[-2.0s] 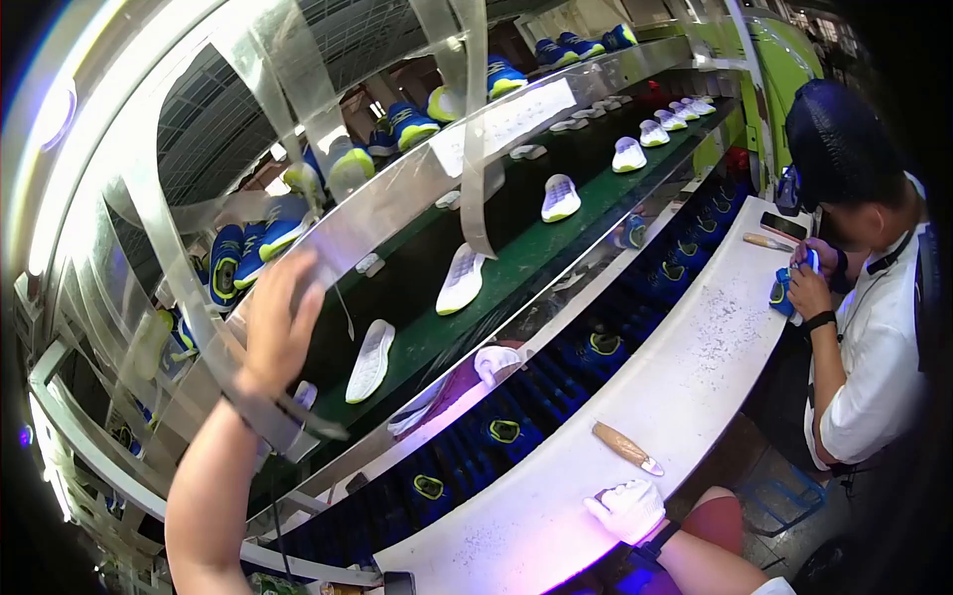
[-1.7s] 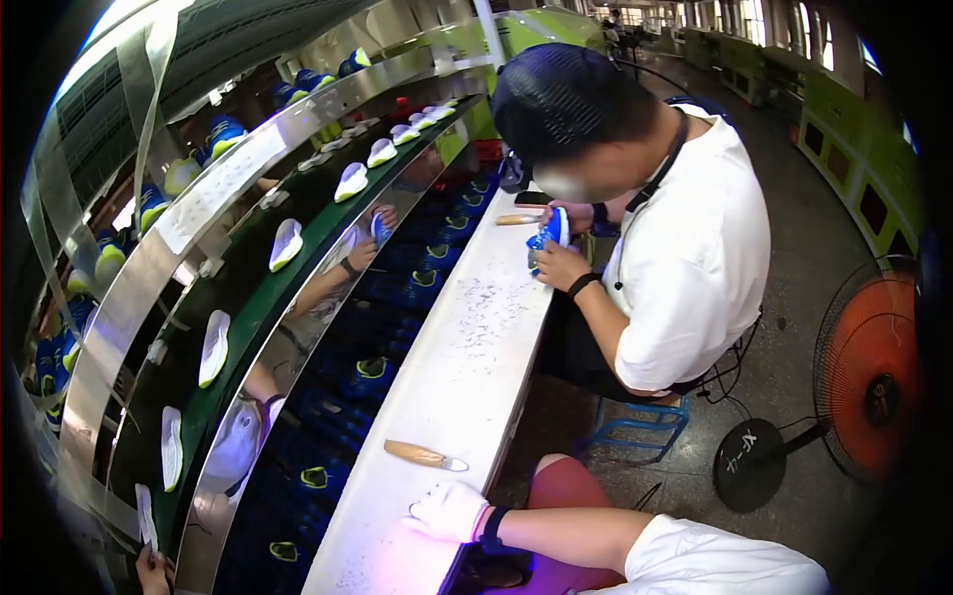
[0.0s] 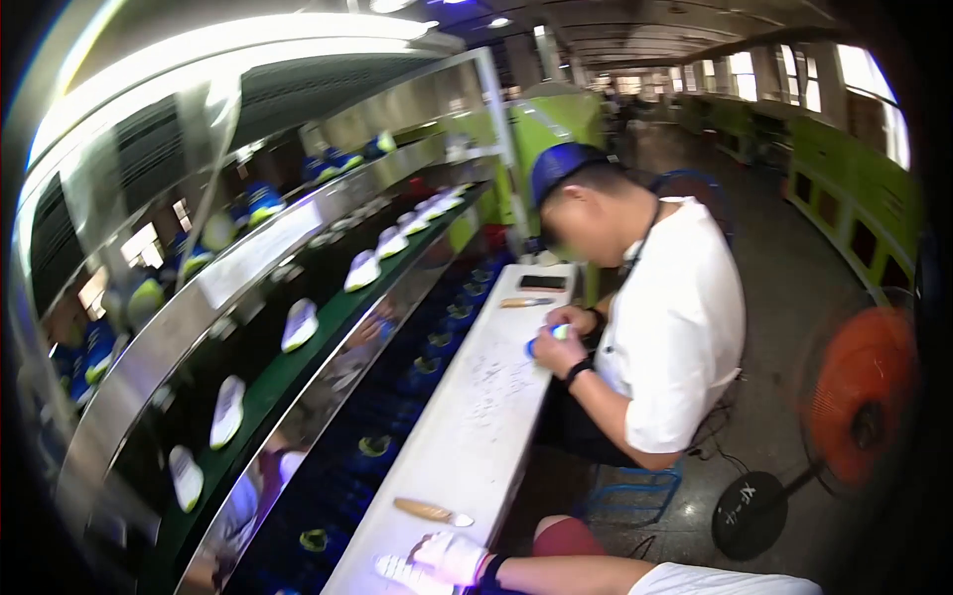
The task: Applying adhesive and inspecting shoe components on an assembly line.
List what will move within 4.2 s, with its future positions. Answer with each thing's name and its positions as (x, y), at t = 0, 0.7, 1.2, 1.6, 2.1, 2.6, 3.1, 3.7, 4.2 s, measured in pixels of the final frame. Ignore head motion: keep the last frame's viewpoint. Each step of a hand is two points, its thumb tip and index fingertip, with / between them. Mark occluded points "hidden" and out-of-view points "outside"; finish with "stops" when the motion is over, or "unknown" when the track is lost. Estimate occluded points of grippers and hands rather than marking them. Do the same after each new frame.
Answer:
white sole with lime edge: (407, 573) (447, 568) (459, 571) outside outside outside outside outside hidden
left hand: (284, 579)/(296, 581) outside outside outside outside outside outside outside outside
right hand: (427, 559)/(426, 552) (439, 573)/(443, 563) (452, 585)/(457, 572) outside outside outside outside outside outside/(434, 593)

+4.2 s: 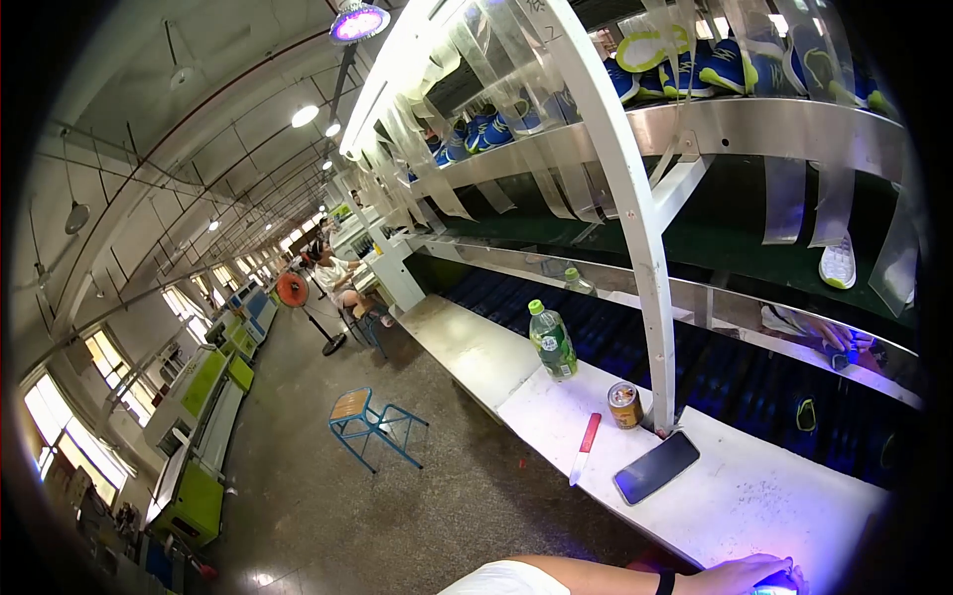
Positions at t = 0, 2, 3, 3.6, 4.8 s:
blue shoe upper: (776, 585) (777, 526) outside (748, 557) (751, 560)
white sole with lime edge: hidden (805, 532) outside hidden hidden
left hand: outside/(780, 559) (765, 556)/(767, 518) outside/(792, 571) outside/(756, 555) (741, 587)/(756, 564)
right hand: (763, 594)/(789, 572) (831, 502)/(823, 503) (804, 587)/(807, 564) (724, 586)/(764, 540) (723, 585)/(745, 557)

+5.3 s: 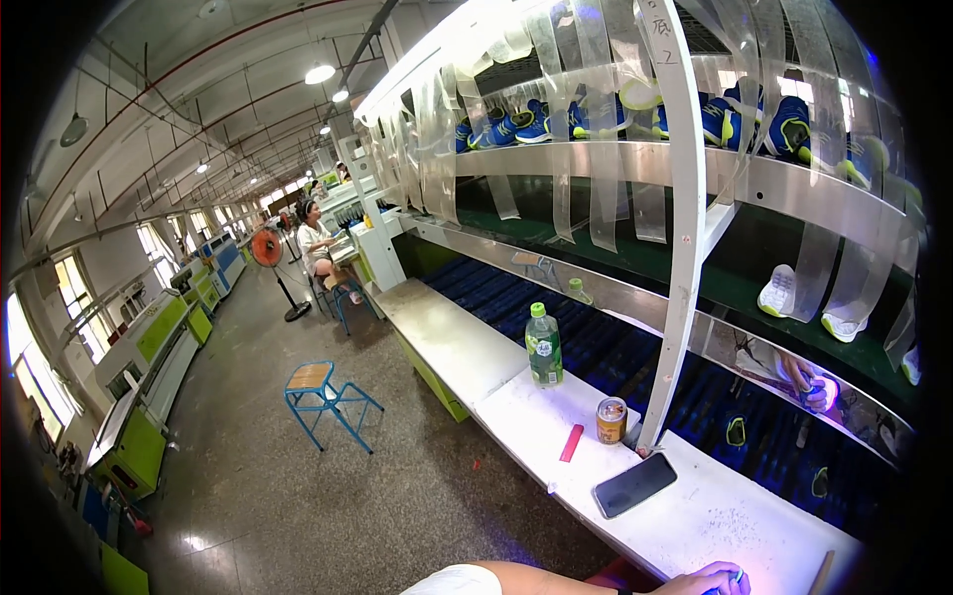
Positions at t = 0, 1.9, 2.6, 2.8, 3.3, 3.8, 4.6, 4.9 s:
blue shoe upper: (722, 586) hidden hidden hidden hidden (703, 576) hidden hidden
left hand: outside/(729, 587) (690, 585)/(707, 561) (680, 586)/(690, 576) (684, 581)/(692, 574) (691, 579)/(701, 571) (703, 563)/(709, 552) unknown
right hand: outside/(728, 581) outside/(744, 590) (746, 581)/(747, 574) (748, 576)/(749, 569) (749, 574)/(749, 568) (746, 585)/(746, 581) (766, 586)/(761, 591) (767, 594)/(771, 592)

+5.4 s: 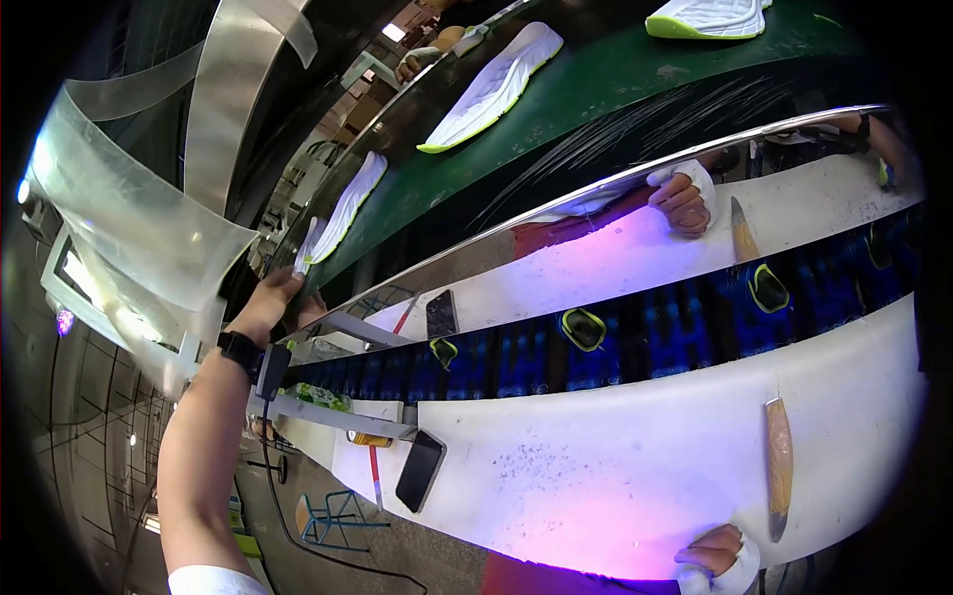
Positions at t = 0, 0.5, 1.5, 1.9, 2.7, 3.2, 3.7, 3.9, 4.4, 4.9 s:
blue shoe upper: (445, 363) (445, 363) (441, 365) (440, 366) (529, 518) (510, 593) outside outside (519, 594) (519, 580)
white sole with lime edge: (310, 247) (366, 202) (624, 509) (629, 517) (632, 559) outside outside outside outside outside
left hand: (298, 280)/(299, 275) (333, 266)/(352, 235) (484, 306)/(472, 293) (476, 329)/(458, 303) (558, 563)/(585, 551) (534, 582)/(518, 561) outside/(514, 593) outside/(510, 588) outside/(511, 594) outside/(501, 586)
right hand: (681, 568)/(684, 556) (683, 566)/(690, 556) (644, 535)/(662, 499) (660, 534)/(662, 508) outside outside outside outside outside outside

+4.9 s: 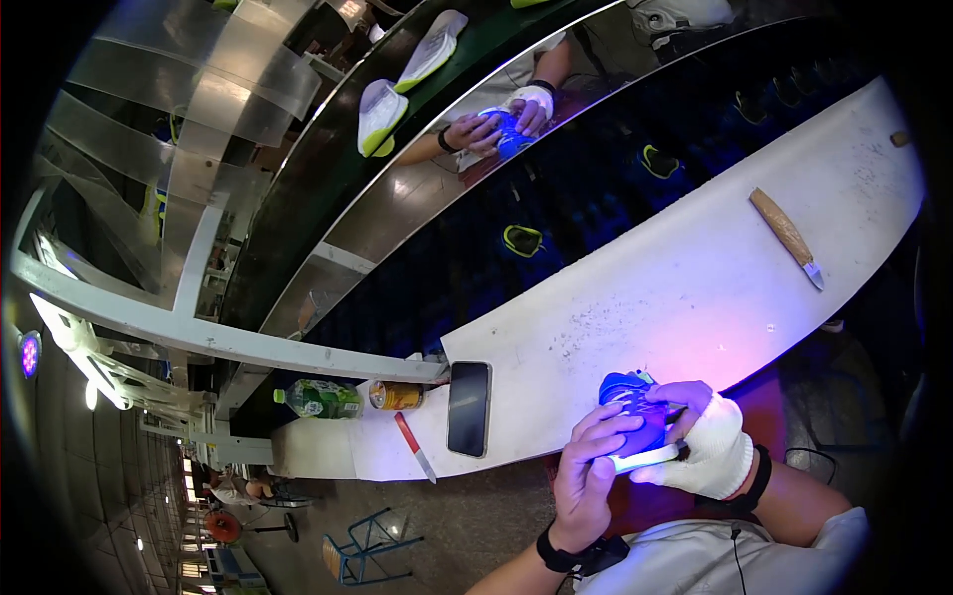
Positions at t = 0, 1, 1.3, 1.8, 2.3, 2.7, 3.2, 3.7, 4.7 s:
blue shoe upper: (634, 412) (587, 445) (587, 439) (676, 408) (694, 400) (704, 386) (623, 397) (618, 364) (705, 415)
white sole with lime edge: (645, 457) (595, 479) (606, 467) (684, 453) (715, 438) (722, 418) (661, 377) (663, 336) (725, 411)
left hand: (611, 460)/(618, 438) (601, 479)/(562, 421) (605, 469)/(561, 423) (672, 465)/(657, 429) (705, 445)/(683, 434) (712, 437)/(690, 411) (644, 425)/(625, 361) (648, 395)/(615, 356) (693, 423)/(677, 382)
right hand: (638, 476)/(669, 447) (607, 473)/(622, 442) (609, 465)/(620, 448) (664, 488)/(675, 437) (696, 473)/(702, 420) (730, 426)/(737, 393) (663, 386)/(654, 330) (652, 281)/(646, 304) (706, 396)/(677, 358)

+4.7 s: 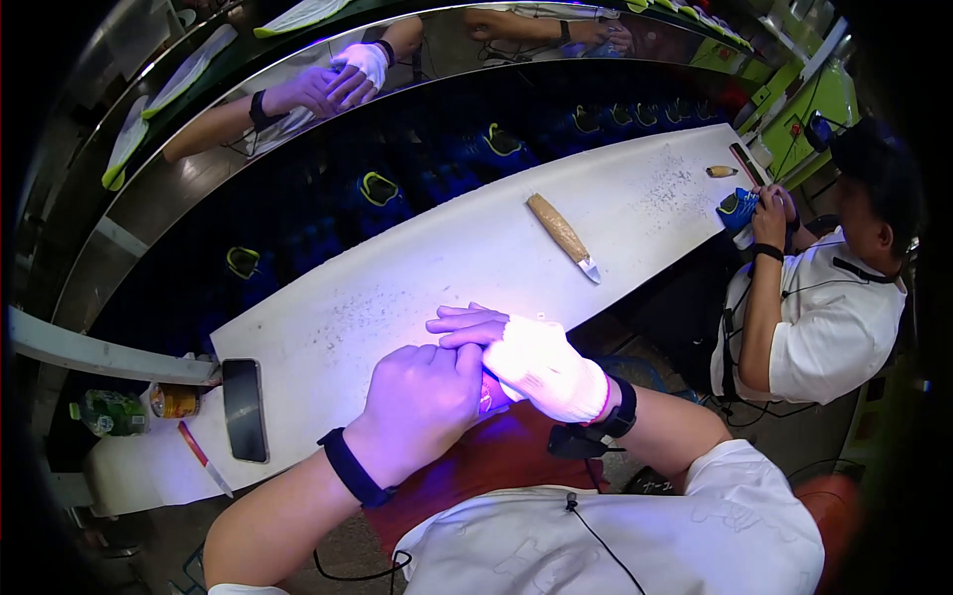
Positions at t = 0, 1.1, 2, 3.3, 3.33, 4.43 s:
blue shoe upper: (247, 271) (250, 269) (361, 358) (441, 381) (443, 382) (423, 398)
white sole with lime edge: (127, 141) (127, 141) (117, 151) (463, 416) (462, 417) (423, 445)
left hand: (478, 400)/(454, 361) (250, 255)/(224, 269) (355, 360)/(369, 349) (436, 407)/(420, 392) (434, 410)/(422, 396) (365, 443)/(376, 429)

